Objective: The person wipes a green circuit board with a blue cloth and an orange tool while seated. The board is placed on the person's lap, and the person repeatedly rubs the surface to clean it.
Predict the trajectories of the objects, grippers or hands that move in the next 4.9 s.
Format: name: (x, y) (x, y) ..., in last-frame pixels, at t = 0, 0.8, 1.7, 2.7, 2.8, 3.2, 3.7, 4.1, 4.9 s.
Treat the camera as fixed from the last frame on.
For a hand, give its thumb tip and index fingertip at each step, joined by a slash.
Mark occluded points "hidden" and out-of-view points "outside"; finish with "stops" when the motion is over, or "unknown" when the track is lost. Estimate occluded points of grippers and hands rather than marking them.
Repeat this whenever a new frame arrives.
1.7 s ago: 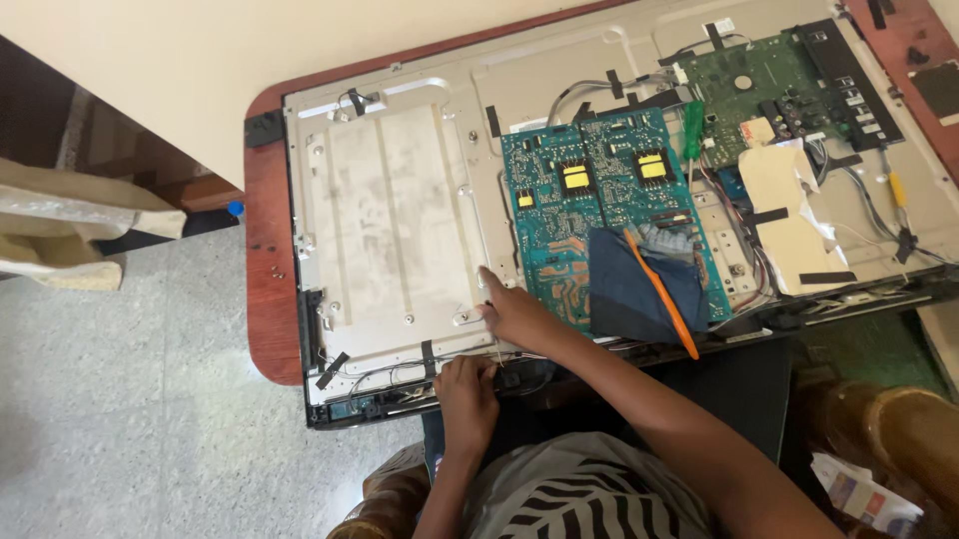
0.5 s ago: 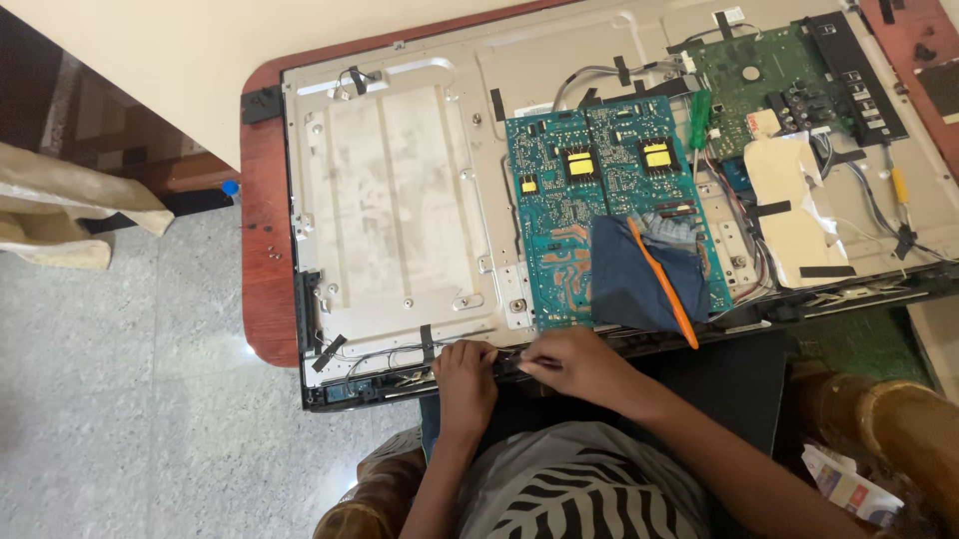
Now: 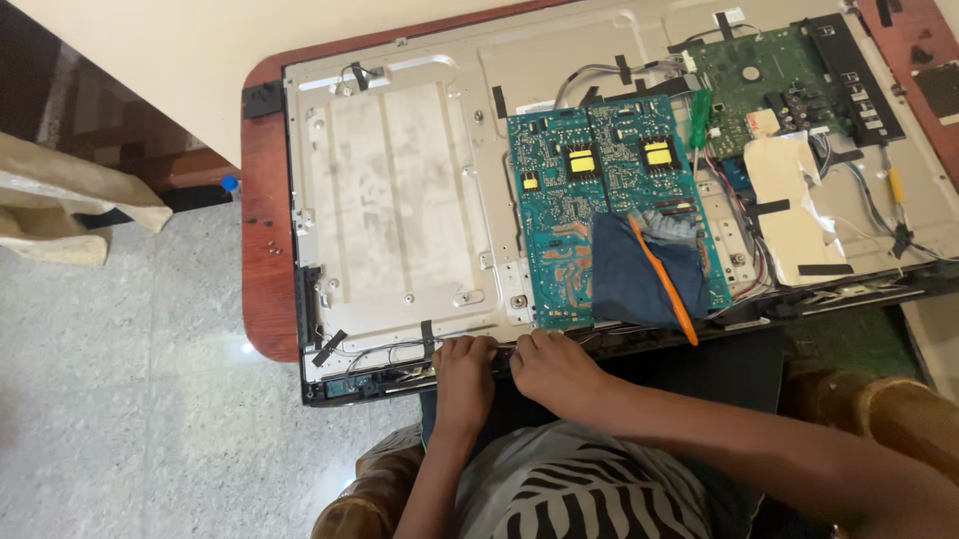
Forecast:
small metal scraper with red and black handle: (506, 346) (503, 345) (612, 255) (616, 291) (602, 289) (586, 331) (595, 329) (590, 333) (584, 318)
left hand: (488, 355)/(493, 349) (482, 353)/(485, 349) (489, 350)/(492, 346) (544, 313)/(542, 305) (548, 307)/(546, 298) (549, 307)/(552, 293) (563, 308)/(546, 271) (549, 303)/(539, 269) (548, 303)/(542, 271)
right hand: (533, 373)/(530, 359) (536, 368)/(523, 336) (635, 314)/(627, 293) (612, 290)/(617, 285) (602, 297)/(610, 288) (575, 330)/(581, 317) (581, 324)/(585, 305) (575, 322)/(579, 305) (569, 313)/(575, 303)

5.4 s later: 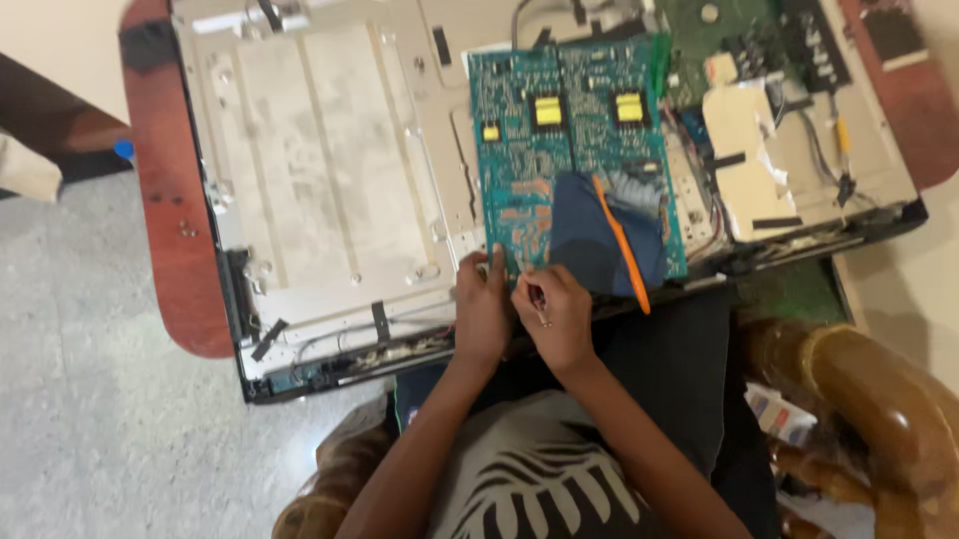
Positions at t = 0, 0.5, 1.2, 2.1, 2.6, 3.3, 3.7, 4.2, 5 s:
small metal scraper with red and black handle: (536, 299) (542, 297) (539, 298) (586, 301) (552, 381) (528, 276) (540, 280) (524, 255) (543, 255)
left hand: (500, 288)/(495, 246) (501, 289)/(494, 246) (500, 287)/(492, 244) (499, 288)/(496, 268) (516, 356)/(504, 364) (522, 288)/(506, 219) stops
right hand: (519, 287)/(527, 277) (520, 286)/(525, 273) (518, 272)/(524, 269) (558, 304)/(553, 279) (584, 385)/(571, 378) (544, 302)/(529, 267) (552, 296)/(534, 269) (563, 287)/(528, 258) (568, 267)/(529, 256)

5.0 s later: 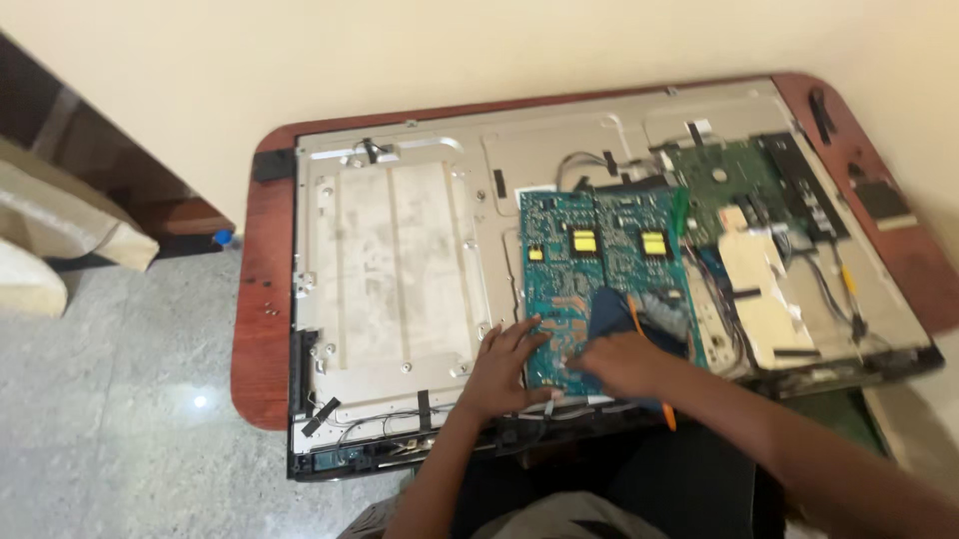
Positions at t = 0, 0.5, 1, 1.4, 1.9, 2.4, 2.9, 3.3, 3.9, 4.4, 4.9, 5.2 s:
small metal scraper with red and black handle: (572, 361) (551, 360) hidden hidden hidden (563, 357) (560, 347) (563, 356) (565, 355) (566, 353) (605, 326) (644, 340)
left hand: (551, 393)/(540, 331) (560, 395)/(552, 329) (551, 392)/(550, 327) (554, 372)/(546, 324) (559, 379)/(544, 310) (554, 385)/(549, 318) (555, 385)/(551, 317) (555, 385)/(552, 316) (560, 383)/(553, 315) (557, 384)/(549, 314) (556, 373)/(541, 311) (547, 360)/(538, 316)
right hand: (596, 375)/(559, 361) (579, 384)/(558, 370) (553, 377)/(553, 364) (527, 369)/(521, 359) (559, 366)/(556, 345) (586, 371)/(568, 357) (587, 371)/(566, 355) (589, 372)/(565, 352) (593, 375)/(566, 352) (590, 373)/(567, 350) (600, 352)/(606, 333) (629, 352)/(649, 349)

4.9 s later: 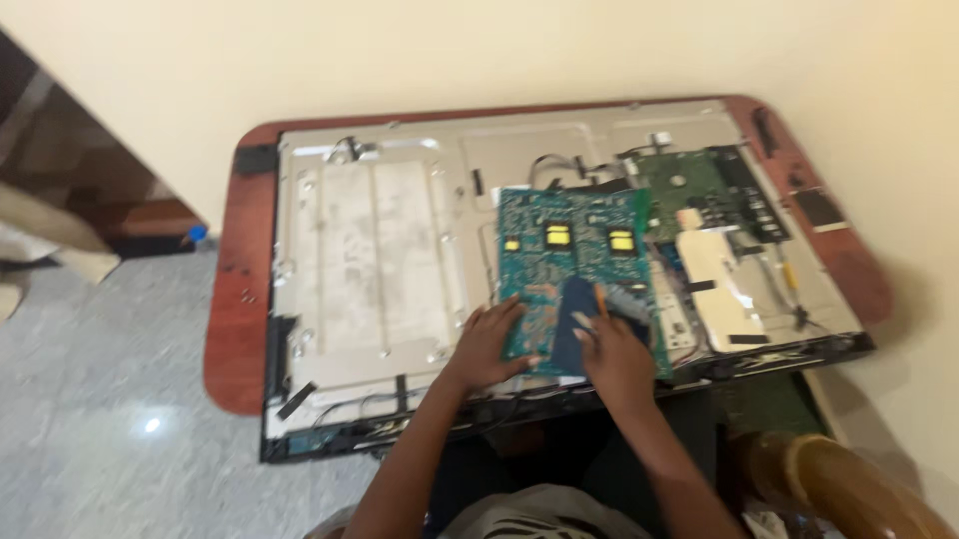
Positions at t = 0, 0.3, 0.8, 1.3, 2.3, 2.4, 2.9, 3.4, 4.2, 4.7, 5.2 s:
small metal scraper with red and black handle: (583, 322) (618, 338) (578, 377) hidden hidden hidden (605, 345) (566, 358) (574, 350) (570, 357) (601, 335)
orange toothbrush: (604, 310) (622, 324) (581, 354) (555, 364) (639, 320) (612, 333) (618, 339) (618, 351) stops
left hand: (537, 366)/(523, 308) (528, 352)/(521, 310) (500, 331)/(500, 307) (474, 343)/(489, 314) (475, 337)/(490, 312) (475, 336)/(489, 312) (502, 336)/(508, 313) (530, 395)/(547, 364) (539, 394)/(544, 366) (543, 393)/(546, 369) (503, 364)/(496, 338)
right hand: (578, 347)/(584, 329) (604, 350)/(623, 348) (587, 374)/(588, 369) (560, 406)/(546, 380) (630, 351)/(633, 329) (611, 363)/(613, 335) (603, 369)/(610, 346) (576, 385)/(571, 370) (575, 347)/(564, 343) (572, 351)/(564, 346) (595, 355)/(590, 333)

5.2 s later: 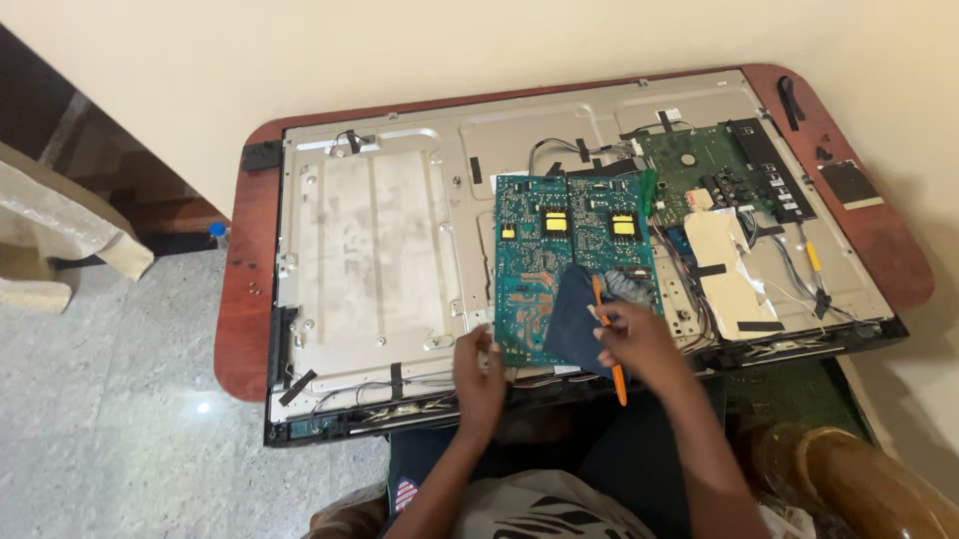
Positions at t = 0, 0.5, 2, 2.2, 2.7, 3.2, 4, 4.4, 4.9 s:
small metal scraper with red and black handle: (599, 317) (538, 337) (532, 333) (531, 338) (536, 358) (540, 357) (543, 347) stops
left hand: (498, 352)/(490, 327) (526, 362)/(494, 279) (529, 370)/(523, 301) (528, 371)/(522, 305) (528, 364)/(523, 303) (532, 363)/(527, 303) (519, 333)/(532, 303) stops
right hand: (593, 338)/(589, 317) (556, 350)/(539, 335) (564, 359)/(532, 339) (560, 369)/(530, 343) (542, 360)/(535, 349) (542, 356)/(537, 343) (550, 372)/(543, 348) (550, 369)/(543, 344) (548, 364)/(542, 340)

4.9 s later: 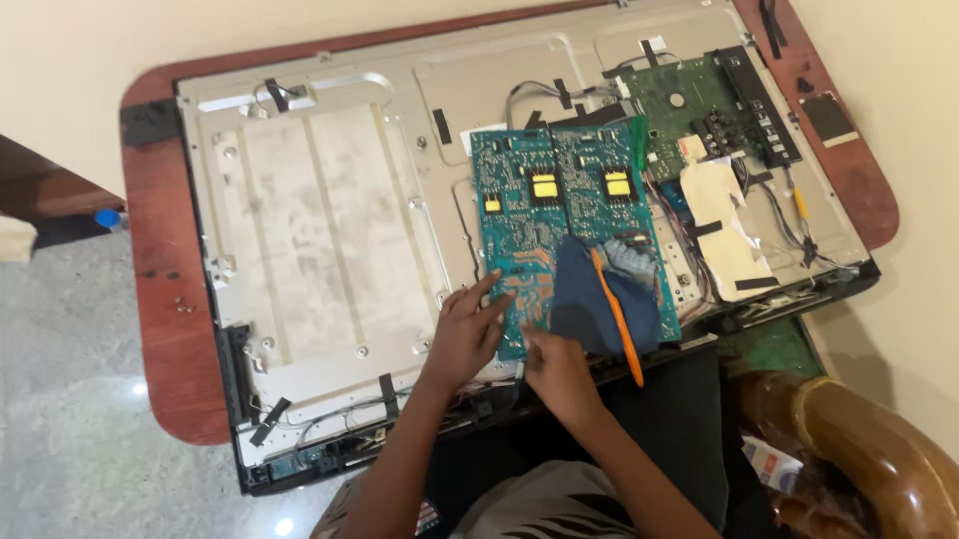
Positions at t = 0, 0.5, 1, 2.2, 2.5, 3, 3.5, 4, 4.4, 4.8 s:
small metal scraper with red and black handle: (529, 331) (524, 331) (521, 319) (616, 353) (567, 327) (568, 324) (530, 357) (447, 320) (452, 327) (442, 323)
orange toothbrush: (620, 319) (620, 319) (620, 319) (620, 319) (620, 319) (620, 319) (609, 319) (543, 343) (554, 334) (553, 313)
left hand: (496, 325)/(512, 296) (491, 322)/(505, 295) (495, 322)/(507, 294) (481, 350)/(483, 319) (541, 388)/(543, 347) (551, 374)/(547, 355) (523, 365)/(539, 370) (448, 331)/(443, 322) stops
right hand: (533, 353)/(524, 326) (527, 343)/(517, 328) (533, 349)/(524, 327) (599, 349)/(604, 331) (582, 361)/(571, 333) (573, 342)/(568, 333) (596, 322)/(609, 315) (557, 389)/(543, 356) (549, 392)/(536, 375) (558, 366)/(538, 320)

